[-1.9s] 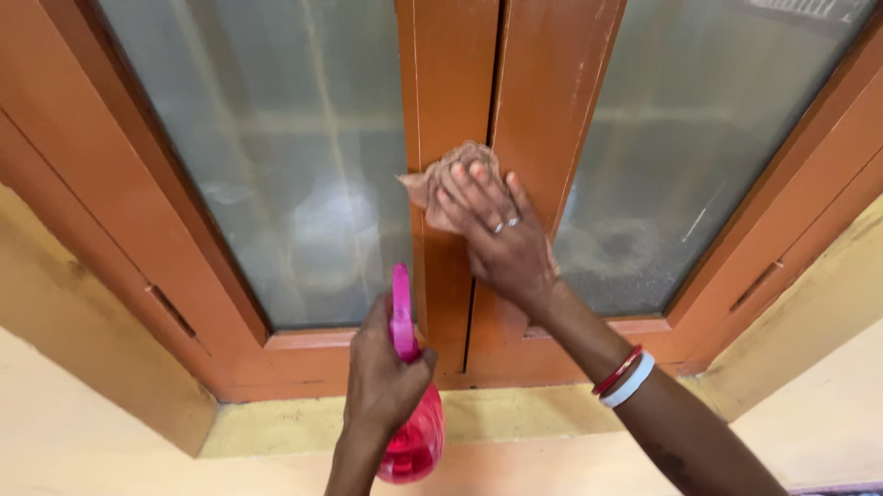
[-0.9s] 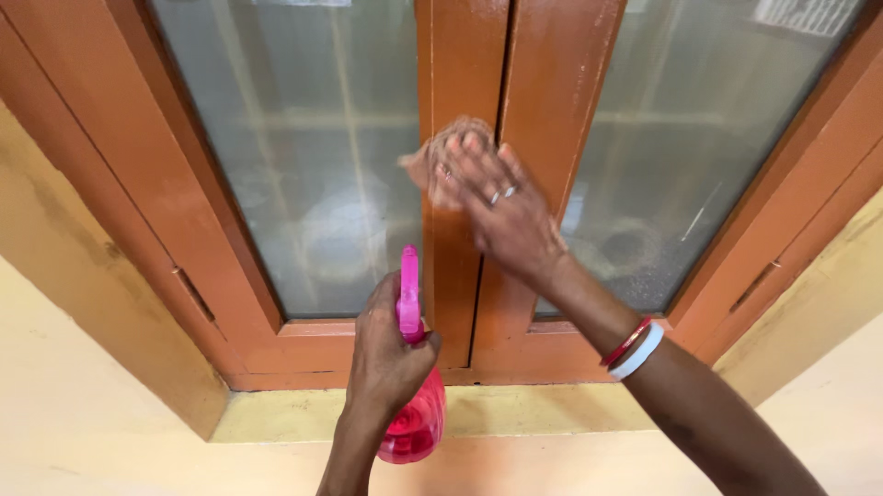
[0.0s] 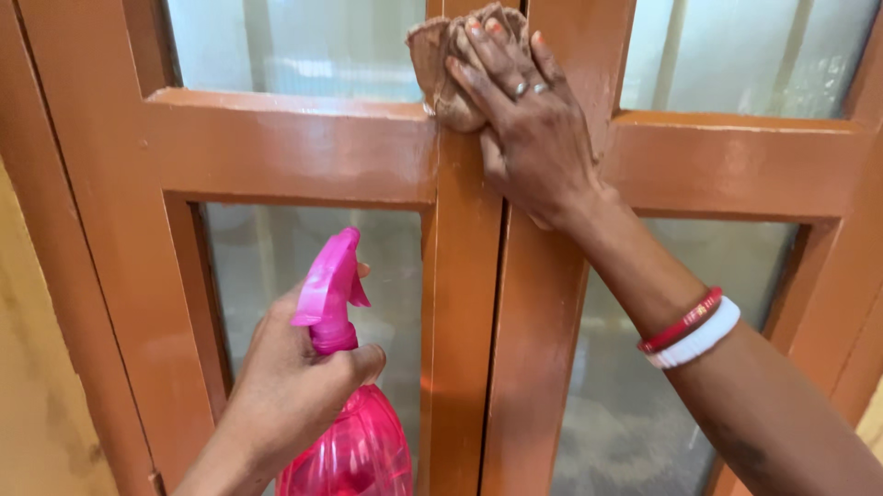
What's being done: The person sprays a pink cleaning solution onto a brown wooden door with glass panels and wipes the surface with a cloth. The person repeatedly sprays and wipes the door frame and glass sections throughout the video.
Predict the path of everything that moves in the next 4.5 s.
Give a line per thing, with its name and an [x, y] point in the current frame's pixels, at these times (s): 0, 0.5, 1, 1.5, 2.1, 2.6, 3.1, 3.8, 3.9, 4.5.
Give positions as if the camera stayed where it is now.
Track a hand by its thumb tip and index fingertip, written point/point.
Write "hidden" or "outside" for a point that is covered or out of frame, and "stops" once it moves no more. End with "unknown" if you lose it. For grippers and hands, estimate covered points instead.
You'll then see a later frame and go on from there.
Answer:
pink spray bottle: [345, 420] [324, 311] [317, 250] [313, 261] [309, 262] [323, 252] [342, 169] [314, 170] [320, 170] [324, 179]
brown cloth: [468, 69] [451, 211] [496, 59] [468, 151] outside [501, 164] outside [450, 91] [454, 124] outside
left hand: [368, 357]/[357, 293] [361, 246]/[360, 203] [342, 176]/[340, 152] [343, 192]/[341, 178] [342, 187]/[346, 158] [352, 189]/[342, 188] [377, 79]/[377, 73] [341, 83]/[354, 49] [354, 87]/[354, 54] [351, 101]/[360, 64]
right hand: [493, 129]/[458, 57] [489, 263]/[432, 205] [528, 110]/[477, 51] [507, 198]/[446, 149] [559, 57]/outside [534, 224]/[488, 170] [564, 18]/outside [482, 152]/[428, 79] [490, 182]/[429, 111] [508, 11]/outside

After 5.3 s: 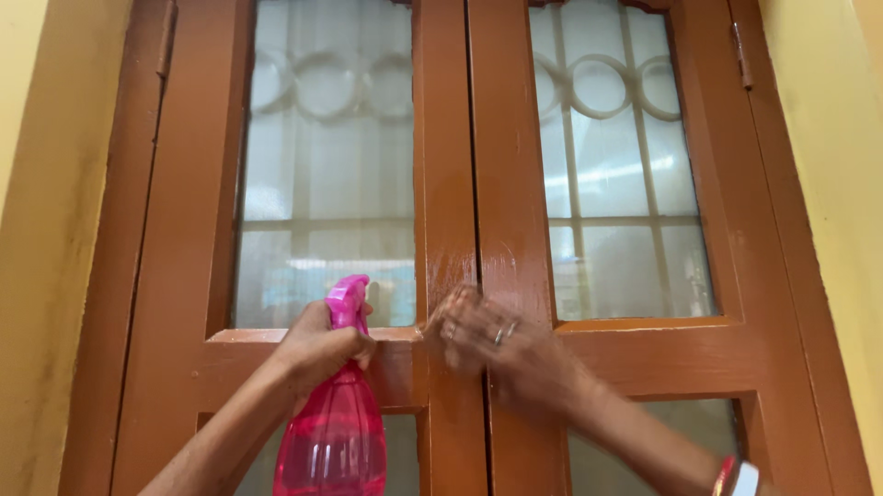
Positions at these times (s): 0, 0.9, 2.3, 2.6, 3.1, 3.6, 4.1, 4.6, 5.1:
pink spray bottle: [337, 413] [345, 426] [338, 448] [346, 456] [352, 484] outside outside outside outside
brown cloth: [464, 327] [470, 428] [451, 421] [493, 276] [484, 418] [472, 305] [434, 381] [449, 329] [460, 373]
left hand: [364, 353]/[368, 317] [374, 366]/[380, 334] [369, 392]/[381, 353] [375, 398]/[385, 357] [383, 424]/[389, 376] [383, 457]/[387, 403] [363, 468]/[368, 408] [339, 434]/[342, 382] [359, 459]/[359, 405]
right hand: [500, 348]/[440, 322] [496, 469]/[448, 435] [495, 450]/[446, 429] [517, 313]/[479, 265] [517, 470]/[467, 415] [501, 344]/[455, 303] [474, 435]/[414, 379] [483, 359]/[431, 318] [474, 437]/[448, 358]

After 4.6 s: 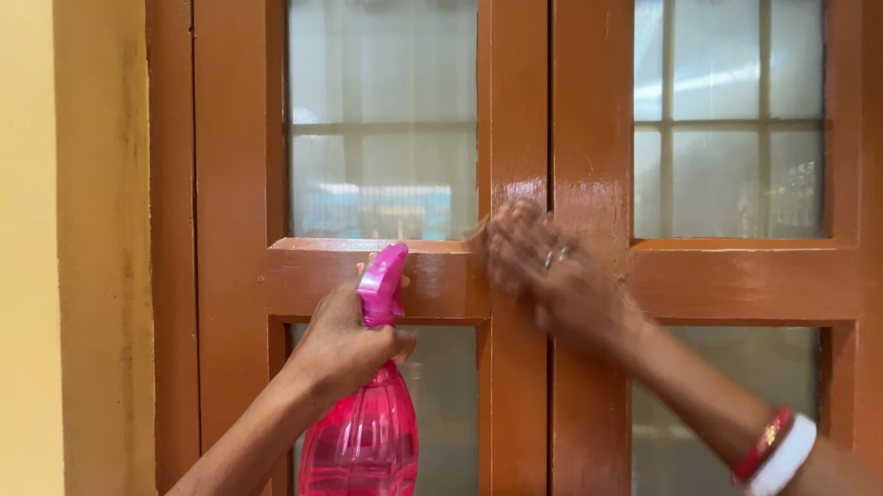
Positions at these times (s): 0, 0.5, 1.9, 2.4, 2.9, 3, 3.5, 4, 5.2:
pink spray bottle: [364, 397] [384, 422] [465, 479] [452, 489] outside outside outside outside outside
brown cloth: [512, 242] [522, 288] [541, 458] [555, 316] [545, 473] outside [562, 347] [558, 483] outside
left hand: [407, 339]/[404, 291] [427, 364]/[421, 314] [503, 413]/[483, 349] [492, 419]/[470, 355] [493, 452]/[475, 392] [487, 466]/[467, 405] [473, 480]/[452, 426] outside/[460, 439] outside/[436, 476]
right hand: [547, 275]/[494, 231] [533, 350]/[511, 272] outside/[527, 470] [571, 369]/[534, 318] outside/[528, 480] outside [581, 395]/[536, 354] outside/[536, 486] outside

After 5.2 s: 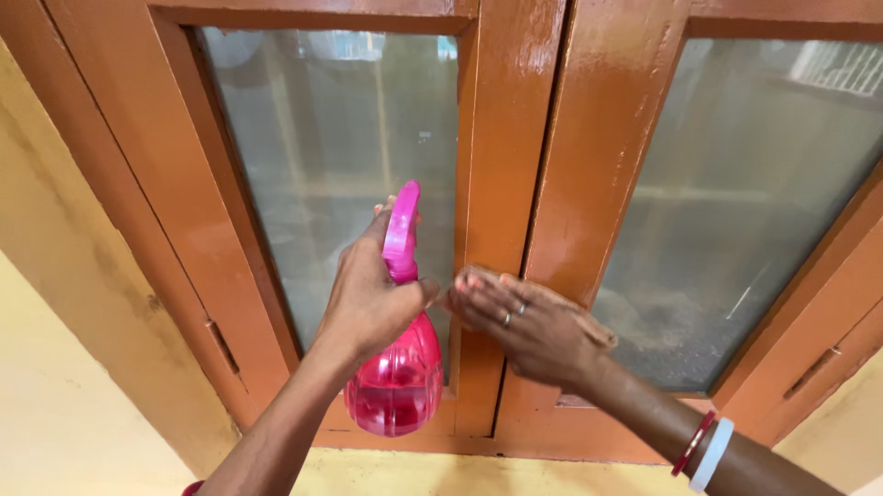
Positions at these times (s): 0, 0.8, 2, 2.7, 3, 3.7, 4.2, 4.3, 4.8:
pink spray bottle: [396, 331] [405, 356] [413, 377] [409, 392] [415, 387] [418, 398] [424, 379] [424, 382] [418, 393]
brown cloth: [491, 296] [533, 223] [503, 266] [508, 298] [537, 212] [518, 346] [525, 186] [501, 237] [500, 328]
left hand: [424, 286]/[410, 228] [435, 306]/[420, 230] [440, 333]/[425, 258] [437, 349]/[417, 264] [441, 346]/[426, 274] [439, 346]/[417, 257] [449, 328]/[432, 247] [446, 333]/[419, 241] [444, 344]/[411, 247]
right hand: [517, 337]/[462, 295] [549, 270]/[512, 229] [519, 305]/[476, 268] [538, 331]/[491, 309] [550, 269]/[515, 221] [541, 379]/[495, 355] [538, 249]/[505, 192] [528, 287]/[493, 240] [524, 363]/[472, 340]

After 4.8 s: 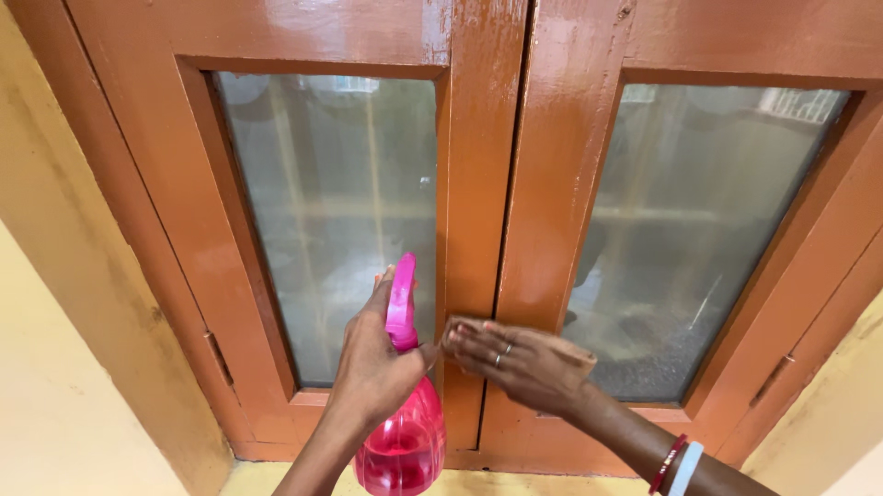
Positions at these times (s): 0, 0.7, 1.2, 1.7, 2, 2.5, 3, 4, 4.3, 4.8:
pink spray bottle: [400, 394] [409, 403] [433, 416] [417, 422] [390, 418] [391, 433] [398, 434] [403, 406] [381, 299] [364, 62]
brown cloth: [481, 340] [472, 336] [519, 173] [462, 281] [465, 369] [479, 287] [471, 394] [469, 316] [475, 159] outside
left hand: [424, 349]/[396, 262] [430, 360]/[415, 289] [456, 367]/[452, 309] [435, 375]/[425, 320] [402, 376]/[384, 325] [401, 389]/[381, 343] [411, 393]/[390, 343] [424, 365]/[414, 299] [412, 253]/[408, 188] outside
right hand: [504, 373]/[455, 351] [501, 369]/[456, 348] [536, 221]/[504, 185] [488, 321]/[442, 287] [490, 395]/[438, 372] [497, 327]/[460, 293] [488, 425]/[447, 404] [503, 341]/[457, 315] [509, 204]/[463, 152] outside

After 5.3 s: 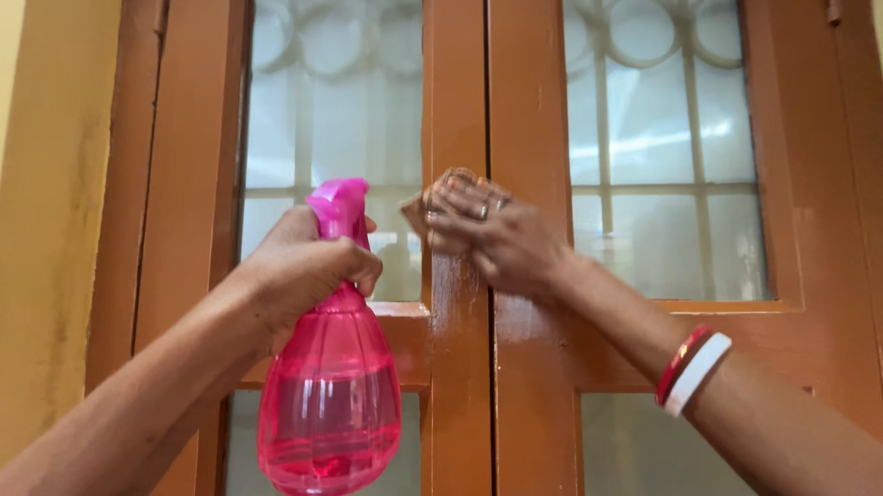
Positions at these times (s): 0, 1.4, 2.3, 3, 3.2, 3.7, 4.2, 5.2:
pink spray bottle: [333, 353] [513, 353] [512, 356] [523, 356] [526, 352] [546, 346] [552, 351] [551, 354]
brown cloth: [448, 209] [660, 199] [602, 275] [644, 157] [690, 144] [705, 211] [683, 149] [594, 279]
left hand: [365, 276]/[373, 232] [540, 281]/[540, 260] [540, 293]/[540, 259] [550, 295]/[551, 265] [546, 297]/[544, 263] [563, 289]/[564, 270] [579, 287]/[569, 250] [575, 295]/[574, 265]
right hand: [477, 240]/[431, 213] [645, 238]/[664, 173] [652, 298]/[576, 290] [654, 192]/[650, 120] [677, 179]/[691, 117] [679, 252]/[719, 188] [672, 189]/[691, 121] [631, 289]/[569, 285]

